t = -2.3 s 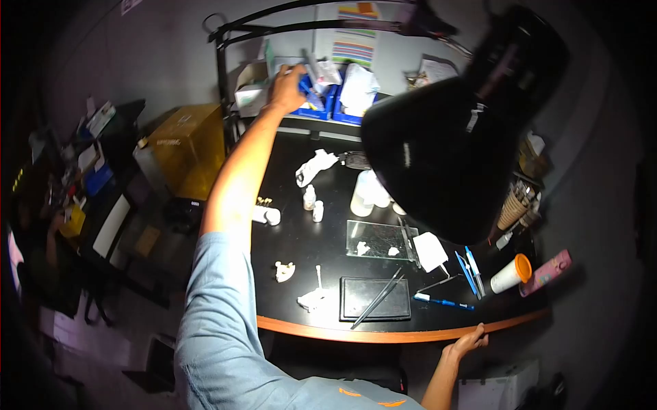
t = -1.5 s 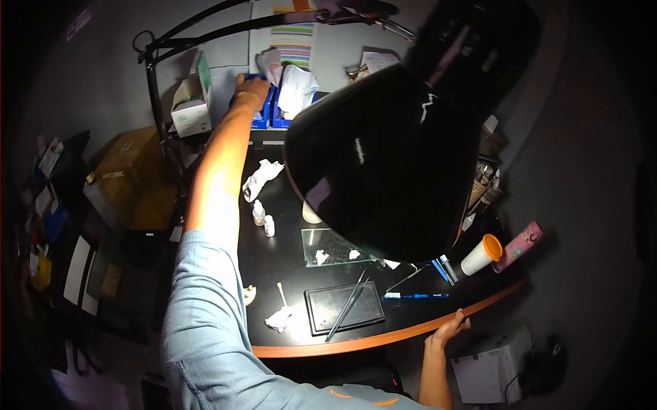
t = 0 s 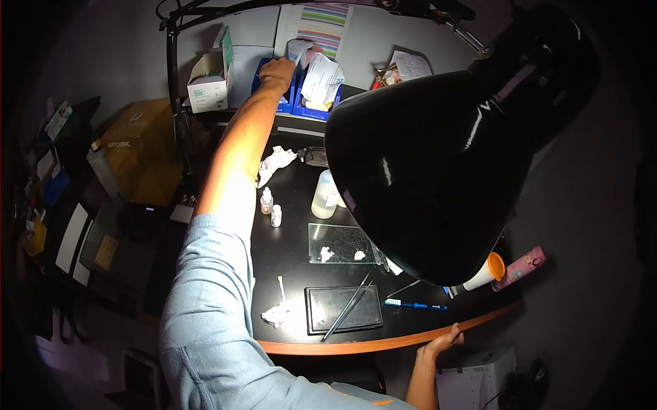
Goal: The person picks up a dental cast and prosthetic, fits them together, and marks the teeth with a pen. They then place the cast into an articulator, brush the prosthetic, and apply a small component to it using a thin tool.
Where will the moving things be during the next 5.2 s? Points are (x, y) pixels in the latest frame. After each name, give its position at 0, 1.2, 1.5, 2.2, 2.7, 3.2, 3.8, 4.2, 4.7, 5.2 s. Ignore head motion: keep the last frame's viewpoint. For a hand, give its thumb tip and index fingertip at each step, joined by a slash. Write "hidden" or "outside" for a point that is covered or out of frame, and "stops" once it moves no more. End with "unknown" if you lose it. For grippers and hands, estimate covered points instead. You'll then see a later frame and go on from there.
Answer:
white upper dental cast with full palate: hidden hidden hidden (222, 199) hidden hidden (222, 203) (253, 228) (327, 262) (343, 252)
white horseshoe-shaped lower dental cast: hidden hidden hidden hidden hidden hidden hidden hidden (335, 259) (351, 257)
left hand: (282, 73)/(283, 72) (294, 49)/(286, 35) (268, 141)/(261, 140) (228, 208)/(218, 183) (235, 212)/(231, 189) unknown
right hand: (458, 324)/(458, 325) (379, 285)/(375, 285) (349, 281)/(345, 279) (329, 40)/(334, 39) (311, 44)/(319, 40) unknown

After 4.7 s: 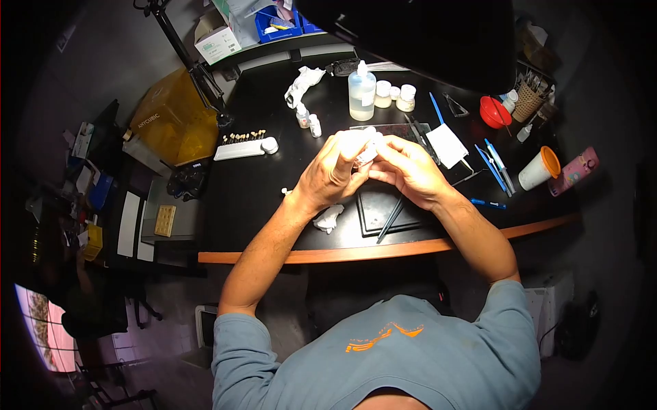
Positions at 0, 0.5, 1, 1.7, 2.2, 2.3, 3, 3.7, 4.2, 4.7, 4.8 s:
white upper dental cast with full palate: (365, 151) (381, 139) (330, 131) (341, 178) (331, 180) (312, 170) (265, 143) stops
white horseshoe-shaped lower dental cast: (374, 147) (391, 143) (375, 150) (371, 141) (365, 145) (342, 130) (271, 107) (273, 107) (269, 111) stops
left hand: (368, 163)/(369, 131) (377, 148)/(383, 114) (313, 123)/(324, 104) (362, 141)/(365, 127) (354, 140)/(364, 136) (327, 126)/(340, 125) (258, 105)/(271, 105) (261, 105)/(272, 105) (262, 107)/(269, 114) stops
right hand: (382, 143)/(367, 148) (400, 137)/(383, 139) (398, 140)/(381, 138) (392, 149)/(383, 138) (384, 155)/(376, 141) (377, 156)/(370, 136) (329, 181)/(325, 177) (323, 168)/(309, 157) (324, 192)/(317, 186) (293, 203)/(288, 197) (290, 203)/(286, 198)

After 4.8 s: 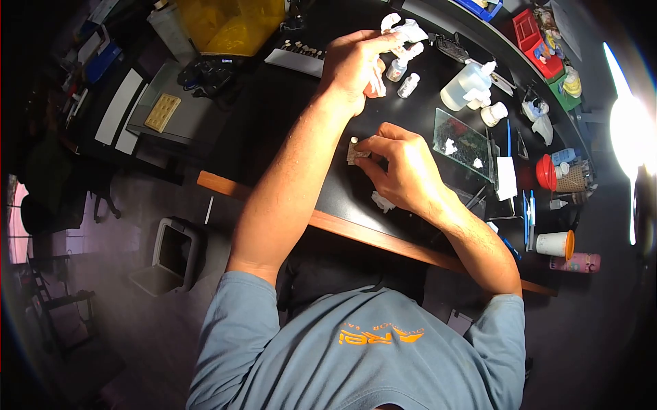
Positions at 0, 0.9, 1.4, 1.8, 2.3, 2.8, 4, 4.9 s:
white upper dental cast with full palate: (376, 81) (376, 80) (377, 82) (378, 82) (378, 82) (379, 84) (396, 84) (424, 109)
white horseshoe-shaped lower dental cast: (400, 45) (399, 42) (402, 45) (403, 46) (413, 48) (415, 51) (419, 56) (387, 67)
left hand: (399, 35)/(395, 46) (402, 34)/(399, 41) (402, 37)/(398, 48) (401, 35)/(400, 46) (404, 37)/(407, 48) (405, 43)/(407, 48) (396, 32)/(410, 50) (371, 41)/(392, 46)
right hand: (363, 161)/(360, 152) (391, 162)/(398, 154) (353, 169)/(389, 165) (382, 175)/(401, 157) (405, 172)/(408, 157) (391, 163)/(395, 153) (397, 141)/(407, 140) (435, 142)/(431, 120)

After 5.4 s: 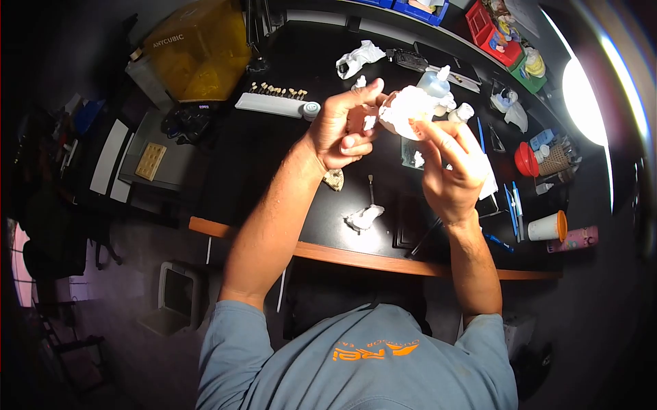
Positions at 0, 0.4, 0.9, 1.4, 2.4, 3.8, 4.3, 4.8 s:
white upper dental cast with full palate: (407, 111) (379, 71) (377, 75) (339, 59) (386, 84) (436, 170) (430, 165) (428, 163)
white horseshoe-shaped lower dental cast: (370, 119) (354, 112) (355, 107) (339, 90) (374, 117) (412, 173) (407, 169) (406, 167)
tiny tooth crown prosthetic: hidden hidden hidden hidden (446, 143) (447, 174) (443, 173) (442, 172)
left hand: (371, 76)/(386, 107) (340, 58)/(385, 86) (339, 55)/(386, 82) (324, 47)/(350, 64) (387, 81)/(390, 95) (440, 187)/(434, 158) (432, 184)/(425, 152) (433, 186)/(425, 151)
right hand: (417, 137)/(415, 119) (397, 94)/(392, 74) (397, 97)/(398, 66) (351, 188)/(349, 177) (443, 147)/(442, 140) (453, 178)/(448, 168) (447, 177)/(441, 165) (445, 175)/(442, 167)

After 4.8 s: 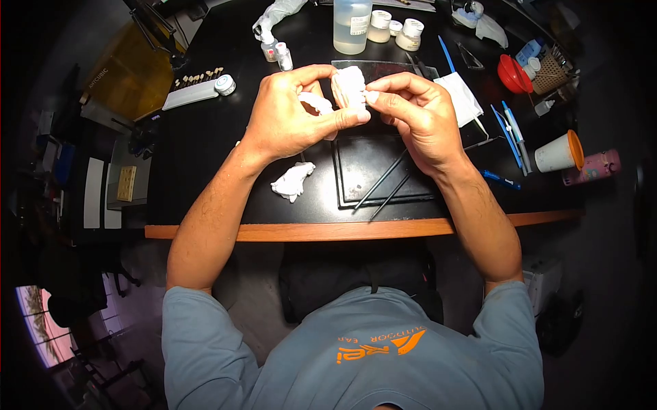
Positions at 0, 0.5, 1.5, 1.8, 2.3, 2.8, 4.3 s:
white upper dental cast with full palate: (349, 91) (351, 93) (352, 93) (350, 89) (349, 92) (350, 90) (359, 104)
white horseshoe-shaped lower dental cast: (318, 105) (320, 106) (323, 109) (321, 106) (323, 111) (322, 110) (324, 144)
left hand: (361, 118)/(344, 78) (363, 119)/(347, 80) (367, 121)/(355, 84) (369, 114)/(356, 100) (370, 118)/(357, 95) (368, 116)/(357, 77) (344, 113)/(360, 120)

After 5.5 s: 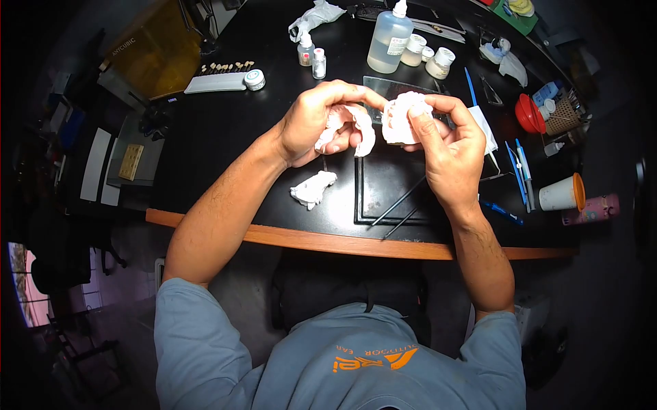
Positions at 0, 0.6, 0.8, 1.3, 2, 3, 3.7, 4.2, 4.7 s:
white upper dental cast with full palate: (406, 119) (419, 118) (423, 116) (429, 100) (409, 114) (416, 104) (413, 108) (408, 105) (407, 97)
white horseshoe-shaped lower dental cast: (347, 121) (356, 90) (371, 90) (378, 96) (386, 113) (394, 104) (393, 108) (391, 105) (387, 100)
left hand: (354, 86)/(387, 112) (342, 88)/(366, 68) (372, 97)/(376, 65) (370, 96)/(381, 73) (378, 123)/(387, 87) (383, 134)/(395, 78) (382, 139)/(395, 81) (385, 133)/(388, 78) (392, 133)/(378, 71)
right hand: (413, 112)/(415, 102) (449, 106)/(421, 97) (452, 110)/(433, 98) (465, 92)/(423, 81) (386, 151)/(418, 92) (398, 142)/(415, 122) (400, 147)/(418, 117) (401, 144)/(412, 103) (408, 135)/(416, 99)

